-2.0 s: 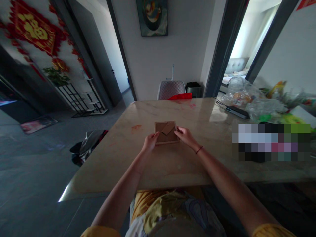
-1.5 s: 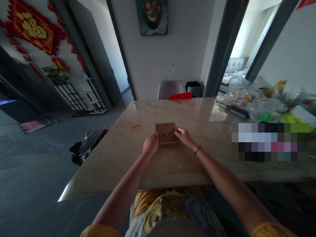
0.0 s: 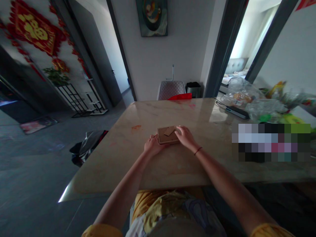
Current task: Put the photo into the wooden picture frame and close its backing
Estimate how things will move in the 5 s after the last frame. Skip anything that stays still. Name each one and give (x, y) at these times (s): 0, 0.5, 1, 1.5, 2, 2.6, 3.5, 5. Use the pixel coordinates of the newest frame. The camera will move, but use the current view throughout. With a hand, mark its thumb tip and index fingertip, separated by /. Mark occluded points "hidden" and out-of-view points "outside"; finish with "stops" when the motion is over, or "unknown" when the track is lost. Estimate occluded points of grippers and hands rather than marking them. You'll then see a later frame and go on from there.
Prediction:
wooden picture frame: (168, 136) (167, 137) (168, 137) (173, 139) (173, 139) (174, 141) stops
brown backing board with stand: (167, 134) (167, 135) (167, 135) (172, 137) (173, 137) (174, 133) (167, 125) (194, 121)
left hand: (169, 145)/(160, 135) (169, 145)/(160, 132) (168, 144)/(159, 132) (173, 149)/(166, 134) (172, 149)/(166, 134) (172, 148)/(167, 138) (158, 132)/(159, 131) (169, 144)/(168, 137)
right hand: (176, 132)/(174, 130) (173, 141)/(171, 141) (171, 138)/(172, 137) (170, 137)/(174, 126) (173, 138)/(174, 129) (180, 126)/(181, 123) (181, 122)/(180, 127) (201, 123)/(198, 121)

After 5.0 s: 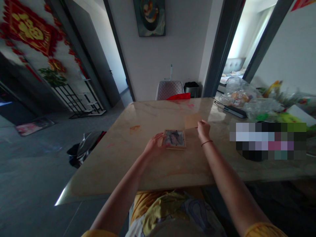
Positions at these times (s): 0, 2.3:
wooden picture frame: (174, 140) (161, 131)
right hand: (199, 123)/(196, 121) (163, 140)/(163, 131)

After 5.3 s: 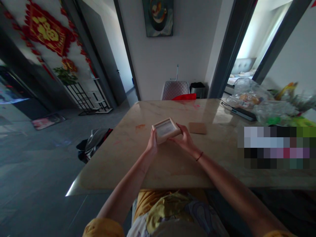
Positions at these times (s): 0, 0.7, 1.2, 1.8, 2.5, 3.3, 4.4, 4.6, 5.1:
wooden picture frame: (166, 130) (168, 132) (167, 133) (180, 121) (182, 126) (178, 131) (178, 136) (178, 136) (181, 138)
pale photo sheet: (165, 129) (168, 140) (168, 140) (169, 138) (164, 139) (157, 137) (157, 136) (158, 135) (163, 135)
left hand: (154, 129)/(159, 128) (156, 130)/(157, 130) (154, 128)/(158, 129) (161, 137)/(155, 131) (156, 137)/(154, 131) (149, 135)/(145, 130) (148, 135)/(145, 131) (149, 136)/(146, 131) (154, 134)/(152, 129)
right hand: (169, 140)/(175, 125) (169, 139)/(175, 125) (174, 138)/(172, 127) (184, 126)/(184, 129) (189, 127)/(189, 130) (185, 129)/(185, 133) (186, 131)/(185, 130) (176, 136)/(174, 129) (168, 140)/(171, 128)

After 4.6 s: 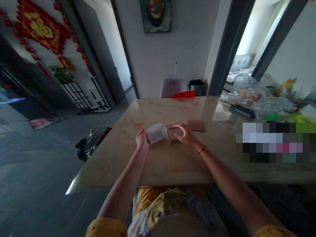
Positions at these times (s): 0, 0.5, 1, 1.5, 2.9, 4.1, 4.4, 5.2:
pale photo sheet: (157, 133) (162, 132) (164, 131) (166, 130) (169, 136) (173, 129) stops
left hand: (148, 133)/(144, 128) (153, 131)/(151, 127) (156, 129)/(153, 127) unknown
right hand: (175, 133)/(173, 126) (167, 137)/(170, 125) (171, 132)/(172, 124) (172, 130)/(173, 126) (172, 136)/(172, 126) (181, 125)/(181, 123) (185, 122)/(184, 121) (183, 124)/(182, 123)

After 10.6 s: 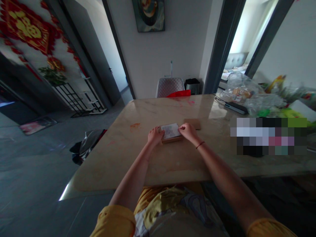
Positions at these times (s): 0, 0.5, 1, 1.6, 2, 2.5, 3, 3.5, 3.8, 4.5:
right hand: (179, 129)/(178, 131) (178, 128)/(177, 129) (176, 129)/(174, 130) (174, 128)/(173, 129) (174, 128)/(173, 125) (174, 129)/(174, 125) (173, 129)/(172, 129) (174, 128)/(173, 130) (175, 130)/(175, 130) (173, 127)/(172, 127)

